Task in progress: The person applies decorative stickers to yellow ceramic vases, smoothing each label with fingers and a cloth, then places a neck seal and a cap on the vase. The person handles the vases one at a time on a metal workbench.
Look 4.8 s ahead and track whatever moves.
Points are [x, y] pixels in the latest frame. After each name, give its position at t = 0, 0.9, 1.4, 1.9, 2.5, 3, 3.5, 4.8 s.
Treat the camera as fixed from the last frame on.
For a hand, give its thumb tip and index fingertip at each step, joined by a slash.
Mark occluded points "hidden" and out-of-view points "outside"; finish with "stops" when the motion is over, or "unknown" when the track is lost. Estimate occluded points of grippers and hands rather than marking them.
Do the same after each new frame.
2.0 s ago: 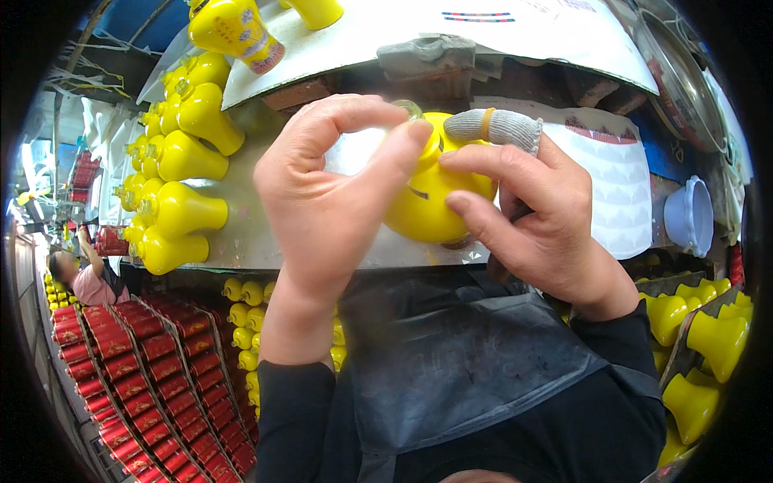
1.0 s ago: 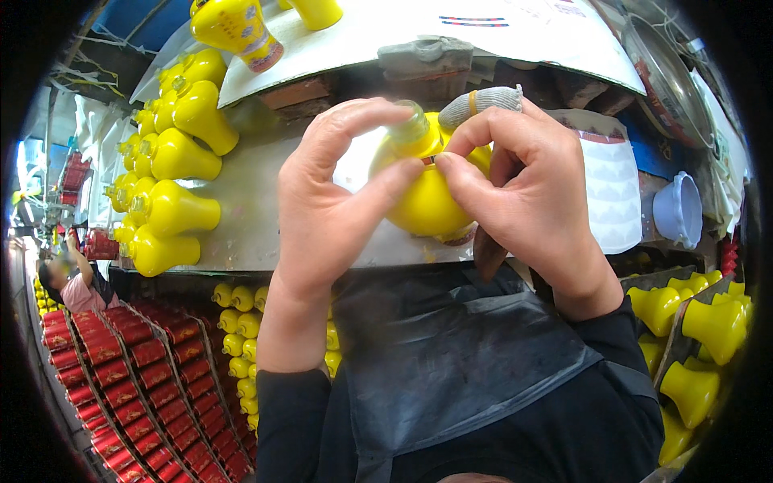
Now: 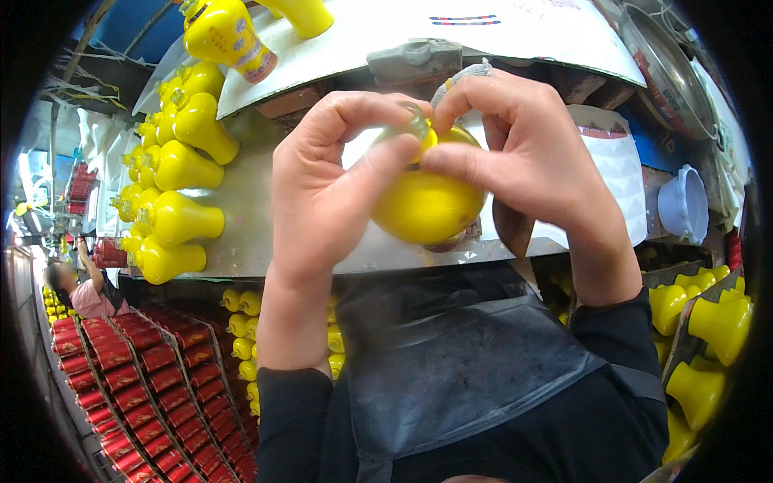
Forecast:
yellow vase with decals: [426, 191] [407, 164] [411, 166] [413, 169] [402, 176] [316, 237] stops
brown scraper tool: [512, 226] [497, 182] [496, 184] [492, 188] [490, 207] [438, 265] [387, 327] [398, 306]
thin dark sticker strip: [414, 165] [397, 125] [400, 124] [401, 121] [385, 140] hidden hidden hidden
left hand: [408, 141]/[400, 119] [381, 131]/[373, 76] [386, 135]/[374, 80] [386, 129]/[370, 81] [367, 129]/[356, 101] [297, 213]/[273, 205] [296, 216]/[278, 218] [301, 218]/[288, 216]
right hand: [434, 154]/[443, 123] [413, 110]/[405, 104] [415, 109]/[405, 108] [411, 108]/[405, 108] [424, 117]/[408, 115] [361, 180]/[347, 174] [347, 260]/[318, 219] [330, 238]/[311, 193]

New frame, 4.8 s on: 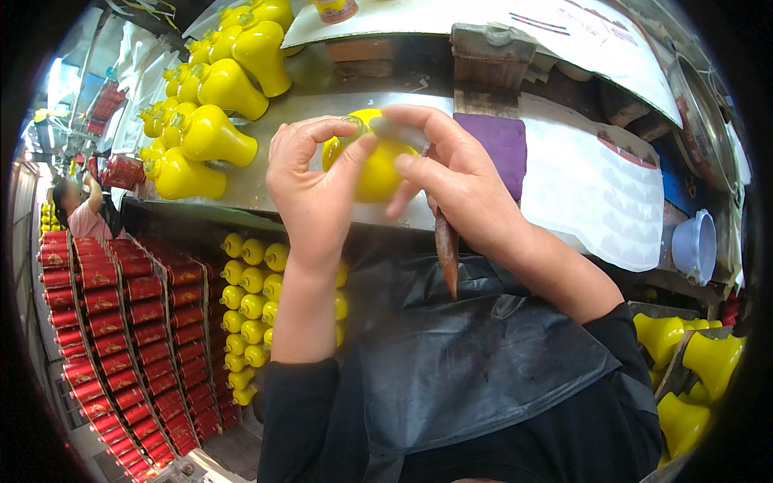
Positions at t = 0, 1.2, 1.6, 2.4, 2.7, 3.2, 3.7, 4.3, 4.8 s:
yellow vase with decals: [374, 161] [350, 164] [350, 168] [350, 161] [351, 161] [361, 161] [393, 166] [389, 153] [273, 238]
brown scraper tool: [447, 250] [440, 239] [439, 214] [421, 248] [448, 214] [439, 175] [454, 192] [468, 210] [497, 152]
left hand: [364, 142]/[352, 136] [345, 141]/[332, 132] [351, 147]/[337, 134] [357, 153]/[319, 105] [364, 159]/[326, 108] [375, 163]/[337, 123] [351, 164]/[356, 133] [356, 148]/[367, 129] [242, 227]/[248, 224]
right hand: [399, 160]/[384, 119] [379, 148]/[361, 115] [373, 132]/[353, 107] [392, 182]/[372, 154] [390, 135]/[375, 105] [350, 116]/[344, 106] [427, 179]/[407, 166] [437, 149]/[422, 133] [452, 60]/[427, 84]

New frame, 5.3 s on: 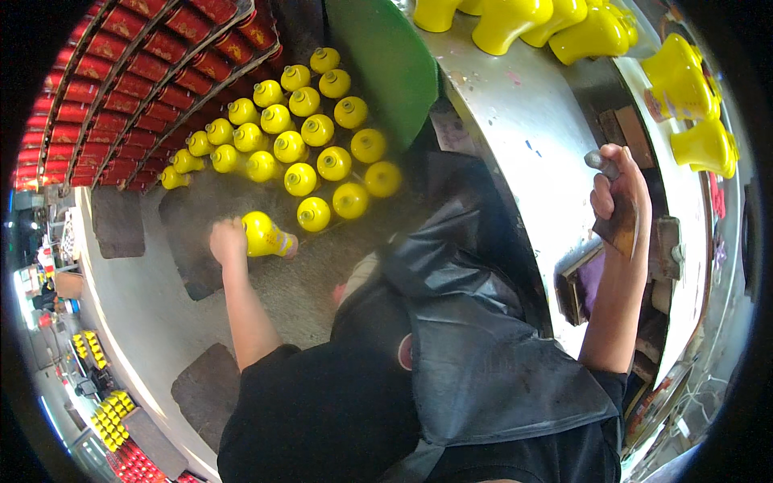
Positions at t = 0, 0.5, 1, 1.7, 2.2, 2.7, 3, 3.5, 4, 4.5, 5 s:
yellow vase with decals: [263, 235] [268, 211] [272, 203] [264, 195] hidden hidden hidden hidden hidden hidden hidden
plain yellow vase: [510, 19] [510, 19] [510, 19] [510, 19] [587, 84] [637, 272] [624, 256] [624, 263] [634, 265] [632, 265] [627, 249]
brown scraper tool: [618, 227] [646, 217] [642, 277] [578, 305] [562, 330] [600, 330] [591, 324] [598, 332] [618, 327] [627, 319] [581, 351]
left hand: [238, 216]/[234, 225] [256, 213]/[256, 216] [266, 201]/[268, 199] [510, 7]/outside [602, 71]/[612, 49] [680, 257]/[681, 235] [636, 265]/[641, 216] [635, 273]/[645, 220] [632, 287]/[657, 224] [636, 279]/[637, 229] [628, 268]/[639, 211]
right hand: [628, 150]/[601, 146] [649, 158]/[637, 157] [656, 236]/[647, 233] [591, 236]/[552, 248] [586, 277]/[572, 275] [634, 290]/[635, 274] [625, 285]/[631, 273] [621, 299]/[640, 289] [631, 301]/[657, 289] [633, 292]/[663, 282] [606, 320]/[613, 313]

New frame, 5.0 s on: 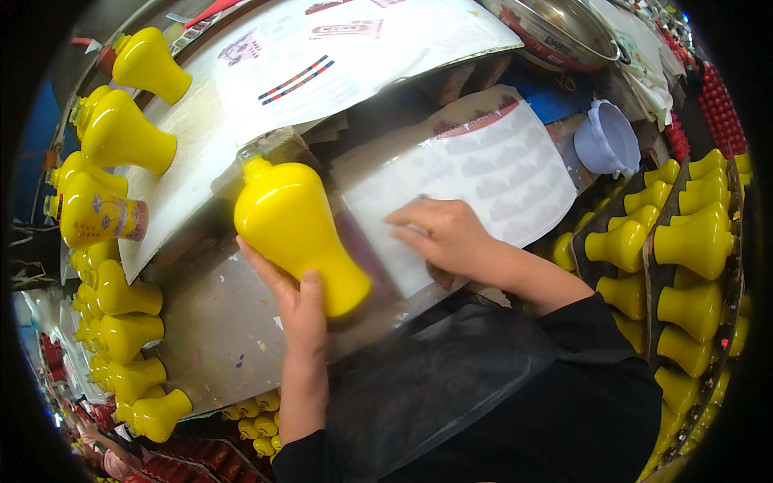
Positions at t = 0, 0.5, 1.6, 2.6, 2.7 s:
brown scraper tool: [442, 275] [503, 175] [483, 172] [468, 296] [468, 292]
red patterned decal band: [476, 121] [476, 121] [446, 139] [392, 286] [393, 283]
left hand: [307, 264]/[243, 237] [306, 261]/[270, 227] [378, 289]/[365, 250] [339, 300]/[344, 279] [335, 302]/[339, 281]
right hand: [400, 232]/[391, 215] [494, 131]/[493, 114] [447, 128]/[452, 127] [435, 225]/[390, 262] [430, 223]/[391, 254]

